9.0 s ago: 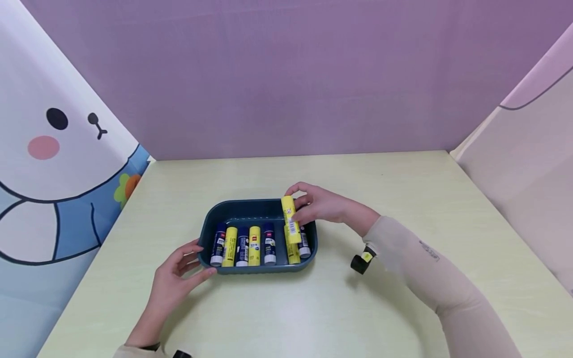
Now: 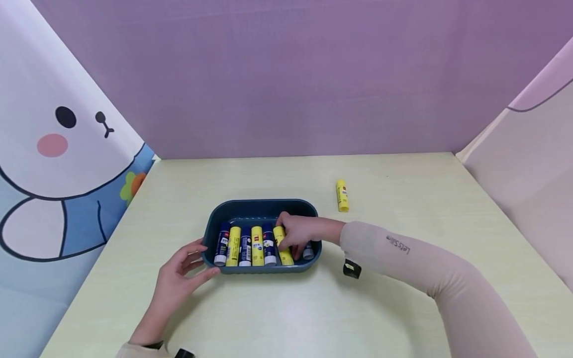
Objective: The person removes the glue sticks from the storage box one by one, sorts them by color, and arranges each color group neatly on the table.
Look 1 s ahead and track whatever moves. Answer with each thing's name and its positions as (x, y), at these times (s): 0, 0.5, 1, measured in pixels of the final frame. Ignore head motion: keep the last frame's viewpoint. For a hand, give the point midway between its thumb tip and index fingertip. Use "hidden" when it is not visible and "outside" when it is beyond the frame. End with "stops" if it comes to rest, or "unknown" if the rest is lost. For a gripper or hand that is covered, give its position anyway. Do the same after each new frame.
yellow glue stick: (283, 246) (281, 239) (287, 225)
right hand: (275, 240) (274, 228) (281, 214)

